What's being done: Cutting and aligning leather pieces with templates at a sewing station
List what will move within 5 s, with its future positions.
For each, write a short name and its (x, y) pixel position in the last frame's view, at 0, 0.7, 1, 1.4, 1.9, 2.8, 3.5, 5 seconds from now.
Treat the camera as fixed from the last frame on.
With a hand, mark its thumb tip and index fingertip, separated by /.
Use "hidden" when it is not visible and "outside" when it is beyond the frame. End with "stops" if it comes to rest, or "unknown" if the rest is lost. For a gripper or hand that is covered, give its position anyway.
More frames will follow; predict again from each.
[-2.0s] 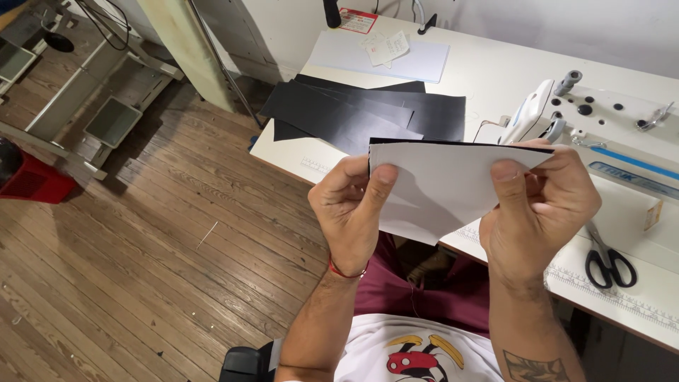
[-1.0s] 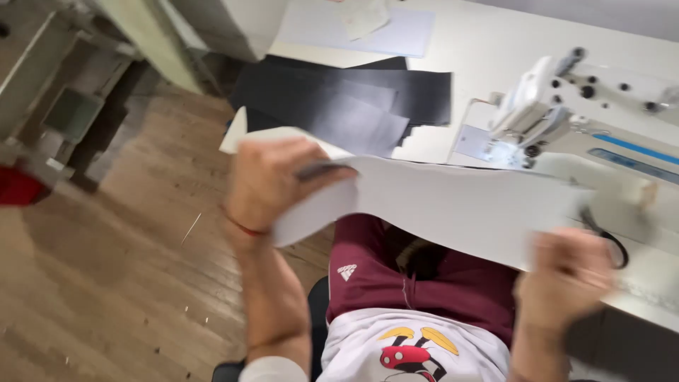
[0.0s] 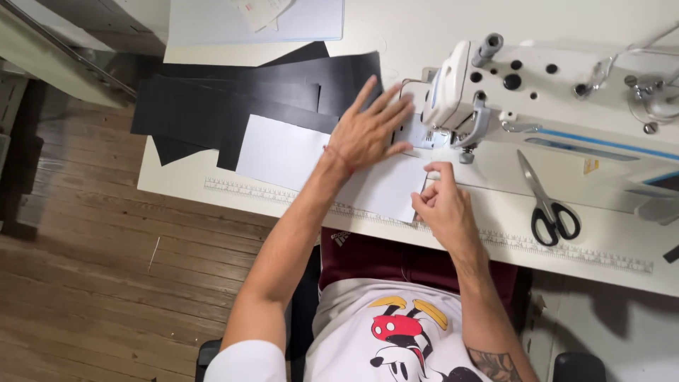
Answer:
white and black leather strip pair: (329, 170) (336, 159) (336, 155) (335, 149) (337, 147) (334, 147) (333, 146) (339, 146)
left hand: (417, 149)/(415, 108) (414, 197)/(419, 164) (415, 190)/(422, 157) (415, 186)/(422, 152) (416, 184)/(428, 148) (411, 187)/(428, 147) (409, 187)/(423, 146) (418, 180)/(425, 137)
right hand: (414, 198)/(424, 176) (421, 180)/(431, 164) (420, 174)/(434, 156) (420, 170)/(434, 151) (420, 168)/(433, 150) (470, 140)/(471, 144) (594, 219)/(604, 207) (519, 237)/(526, 231)

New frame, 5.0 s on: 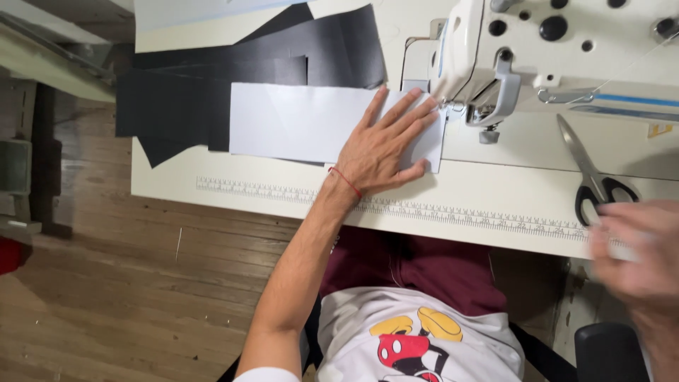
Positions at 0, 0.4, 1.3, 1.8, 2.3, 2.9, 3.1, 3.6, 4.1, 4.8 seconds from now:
white and black leather strip pair: (334, 126) (332, 119) (333, 108) (333, 103) (332, 96) (332, 86) (333, 81) (332, 76) (337, 73) (338, 72)
left hand: (432, 160)/(438, 105) (430, 156)/(438, 105) (432, 148)/(438, 94) (434, 140)/(432, 97) (433, 133)/(425, 97) (434, 121)/(424, 88) (436, 116)/(434, 77) (437, 108)/(442, 62) (439, 122)/(438, 83) (440, 104)/(435, 79)
right hand: (561, 224)/(571, 217) (441, 195)/(440, 146) (423, 201)/(443, 144) (423, 199)/(438, 139) (424, 193)/(437, 138) (427, 185)/(439, 129) (427, 182)/(439, 123) (435, 172)/(445, 117) (434, 181)/(448, 126) (434, 175)/(444, 116)

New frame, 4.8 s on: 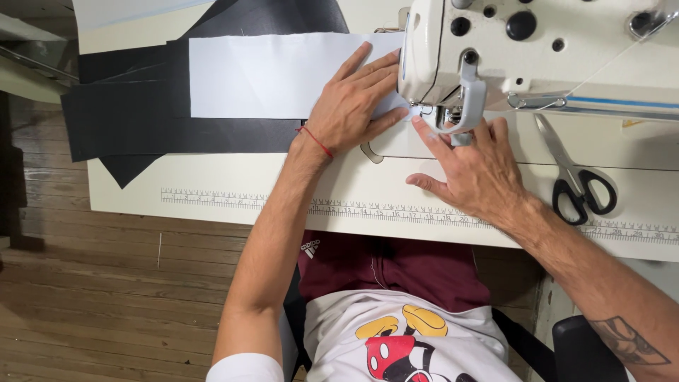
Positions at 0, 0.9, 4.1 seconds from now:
white and black leather strip pair: (300, 76) (299, 70) (303, 57)
left hand: (410, 107)/(404, 80) (415, 107)/(421, 60) (411, 92)/(418, 61)
right hand: (409, 180)/(416, 117) (407, 173)/(417, 110) (634, 225)/(642, 251)

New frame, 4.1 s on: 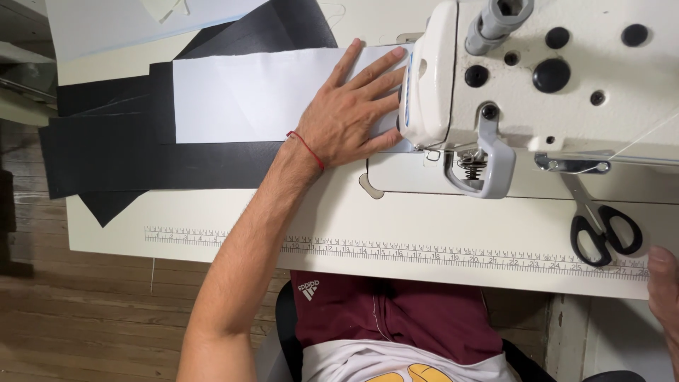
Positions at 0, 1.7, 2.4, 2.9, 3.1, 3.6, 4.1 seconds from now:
white and black leather strip pair: (291, 95) (291, 82) (293, 91) (268, 128) (269, 127) (268, 125) (235, 143)
black-handled scissors: (594, 214) (594, 214) (590, 217) (378, 273) (345, 193) (353, 186) (432, 259)
left hand: (407, 131)/(414, 97) (404, 125)/(413, 89) (408, 53)/(397, 45) (297, 43)/(245, 59) (288, 65)/(240, 81) (276, 73)/(265, 85) (184, 120)/(174, 126)
right hand: (647, 256)/(658, 284) (661, 253)/outside (597, 248)/(617, 212) (398, 282)/(358, 277) (375, 197)/(320, 202) (378, 186)/(325, 186) (449, 285)/(450, 234)

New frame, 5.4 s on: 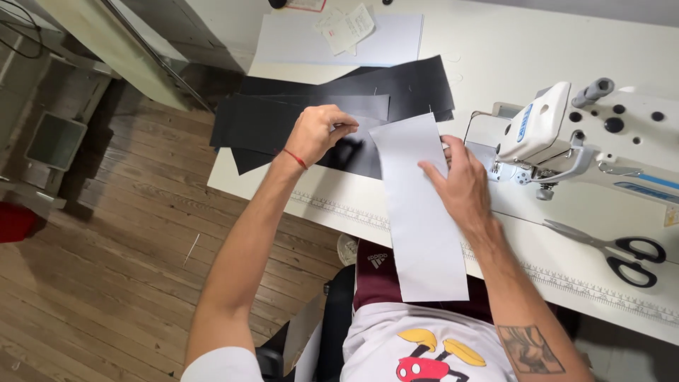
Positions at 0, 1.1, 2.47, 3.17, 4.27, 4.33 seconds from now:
white and black leather strip pair: (421, 207) (410, 207) (410, 207) (398, 212) (420, 227) (425, 219)
black-handled scissors: (609, 249) (389, 204) (663, 285) stops
right hand: (423, 167)/(444, 143) (411, 225)/(375, 236) (656, 303)/(671, 279) (420, 288)/(415, 275) (619, 275)/(628, 246) (620, 274)/(630, 246)

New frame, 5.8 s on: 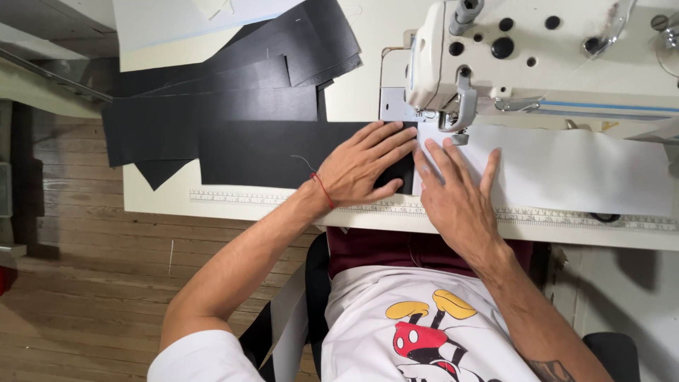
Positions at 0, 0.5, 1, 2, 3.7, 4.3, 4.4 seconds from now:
white and black leather strip pair: (416, 159) (419, 147) (419, 145) (421, 145) (426, 132) stops
left hand: (405, 181)/(420, 141) (411, 166)/(419, 116) (412, 143)/(402, 63) (416, 160)/(423, 125) stops
right hand: (428, 184)/(419, 152) (434, 168)/(422, 136) stops

